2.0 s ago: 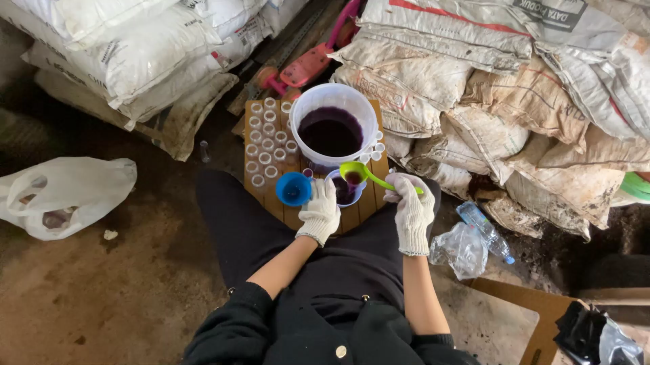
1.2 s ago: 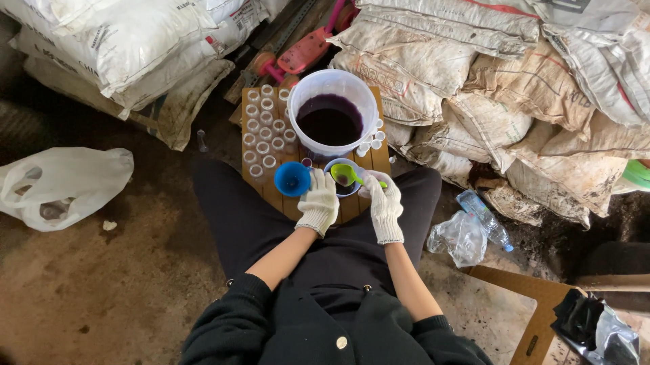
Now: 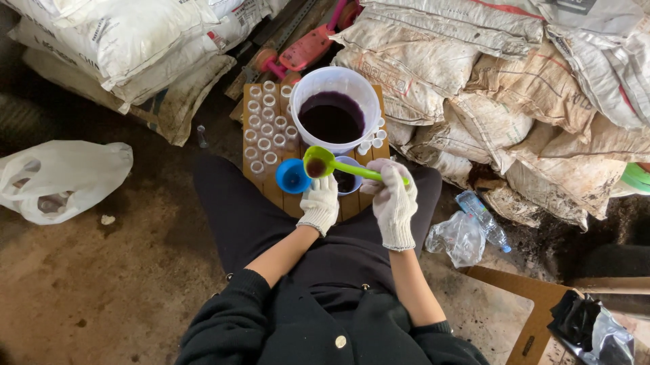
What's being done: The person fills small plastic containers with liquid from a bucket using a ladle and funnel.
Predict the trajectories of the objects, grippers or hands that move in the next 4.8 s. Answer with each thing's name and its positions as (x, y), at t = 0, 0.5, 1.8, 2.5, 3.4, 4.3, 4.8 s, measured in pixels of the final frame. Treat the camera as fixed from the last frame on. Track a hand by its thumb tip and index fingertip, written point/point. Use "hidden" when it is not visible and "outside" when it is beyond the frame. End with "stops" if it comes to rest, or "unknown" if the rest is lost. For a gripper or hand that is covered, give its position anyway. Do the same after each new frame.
green plastic ladle: (351, 169) (334, 165) (356, 163) (363, 176) (370, 178) (370, 167) (364, 172)
right hand: (386, 163)/(382, 165) (376, 172)/(368, 171) (398, 165)/(390, 170) (369, 173)/(370, 170) (393, 170)/(397, 172) (401, 172)/(398, 175) (381, 174)/(381, 174)

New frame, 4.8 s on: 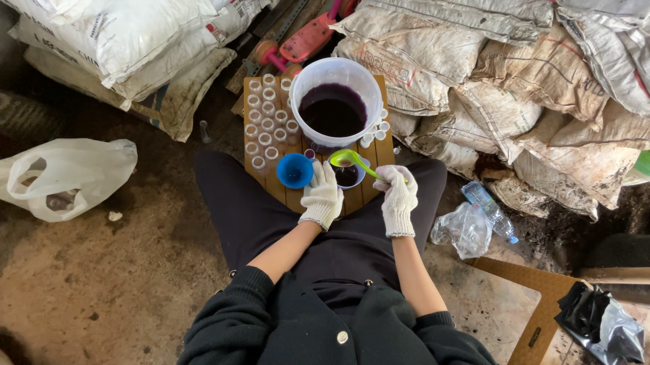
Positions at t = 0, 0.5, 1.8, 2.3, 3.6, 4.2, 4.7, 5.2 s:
green plastic ladle: (364, 166) (362, 171) (342, 160) (332, 152) (365, 165) (361, 167) (360, 172) (363, 179)
right hand: (382, 169)/(382, 168) (381, 169)/(381, 170) (391, 153)/(378, 158) (393, 161)/(379, 168) (378, 162)/(377, 162) (354, 165)/(355, 162) (346, 168)/(350, 166) (346, 173)/(347, 175)

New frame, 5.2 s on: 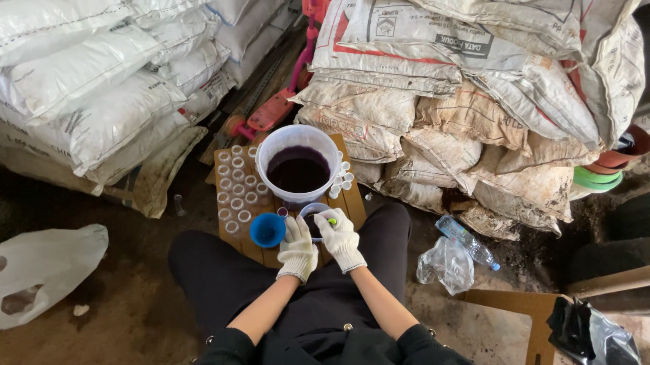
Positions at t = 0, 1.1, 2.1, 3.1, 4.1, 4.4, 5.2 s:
right hand: (315, 218)/(316, 220) (348, 205)/(346, 211) (333, 209)/(334, 209) (363, 199)/(355, 204) (339, 203)/(335, 210) (330, 212)/(330, 214) (325, 217)/(325, 218)

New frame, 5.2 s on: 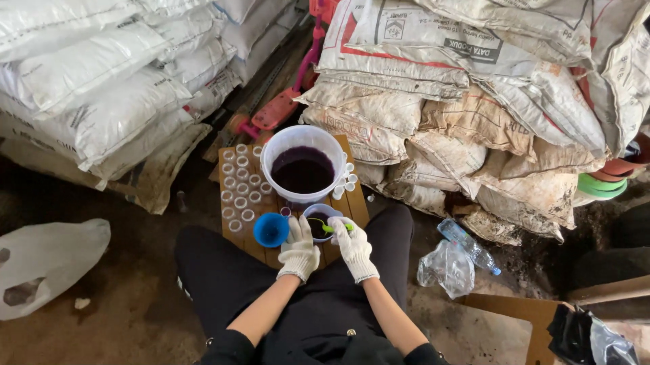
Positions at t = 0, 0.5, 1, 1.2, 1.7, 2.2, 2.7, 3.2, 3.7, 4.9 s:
green plastic ladle: (329, 228) (336, 226) (342, 221) (335, 220) (326, 218) (332, 225) (336, 216) (336, 210) (331, 212) (336, 218)
right hand: (329, 221)/(329, 222) (353, 210)/(346, 215) (372, 207)/(355, 217) (357, 208)/(345, 220) (329, 222)/(332, 221) (345, 213)/(344, 216) (362, 206)/(359, 211) (356, 209)/(358, 216) (345, 214)/(345, 216) (361, 208)/(360, 218)

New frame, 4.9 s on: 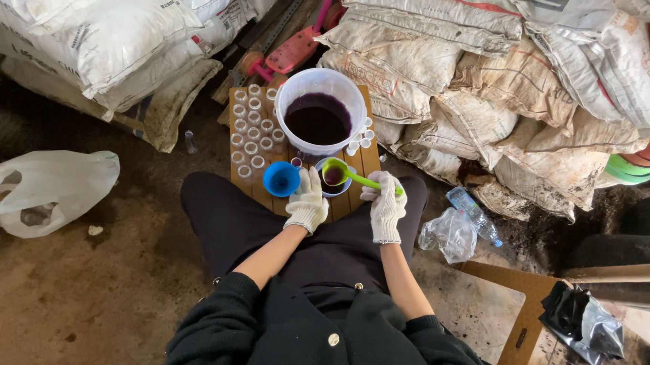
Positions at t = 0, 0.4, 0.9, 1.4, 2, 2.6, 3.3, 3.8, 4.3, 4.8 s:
green plastic ladle: (355, 177) (354, 171) (349, 176) (348, 181) (355, 181) (343, 175) (320, 164) (319, 155) (338, 168) (356, 175)
right hand: (384, 170)/(382, 180) (378, 174)/(378, 182) (369, 175)/(365, 181) (369, 174)/(364, 181) (385, 172)/(380, 176) (380, 161)/(376, 170) (368, 166)/(355, 167) (383, 163)/(363, 167) (383, 160)/(373, 166) (374, 163)/(374, 167)

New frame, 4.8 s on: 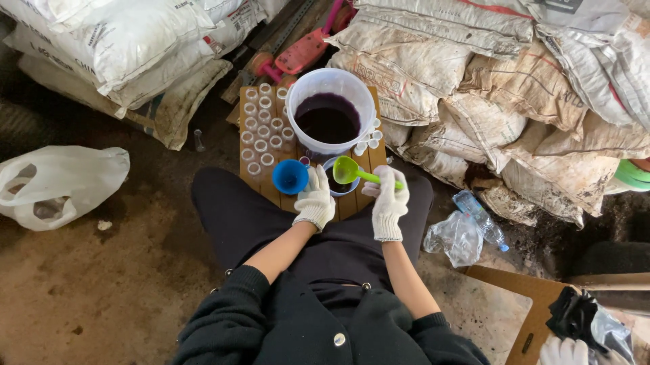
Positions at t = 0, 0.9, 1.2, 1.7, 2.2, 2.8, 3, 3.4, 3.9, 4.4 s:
left hand: (330, 197)/(319, 168) (326, 196)/(319, 168) (324, 195)/(319, 169) (319, 198)/(319, 169) (328, 199)/(319, 169) (325, 191)/(320, 183) (331, 197)/(323, 193) (334, 201)/(331, 202) (326, 194)/(322, 192) (325, 191)/(320, 187)
right hand: (382, 165)/(382, 168) (367, 172)/(367, 172) (381, 176)/(386, 178) (391, 173)/(395, 176) (396, 166)/(395, 173) (374, 174)/(375, 177) (366, 177)/(368, 178) (386, 173)/(384, 176) (384, 176)/(391, 182) (372, 174)/(372, 177)

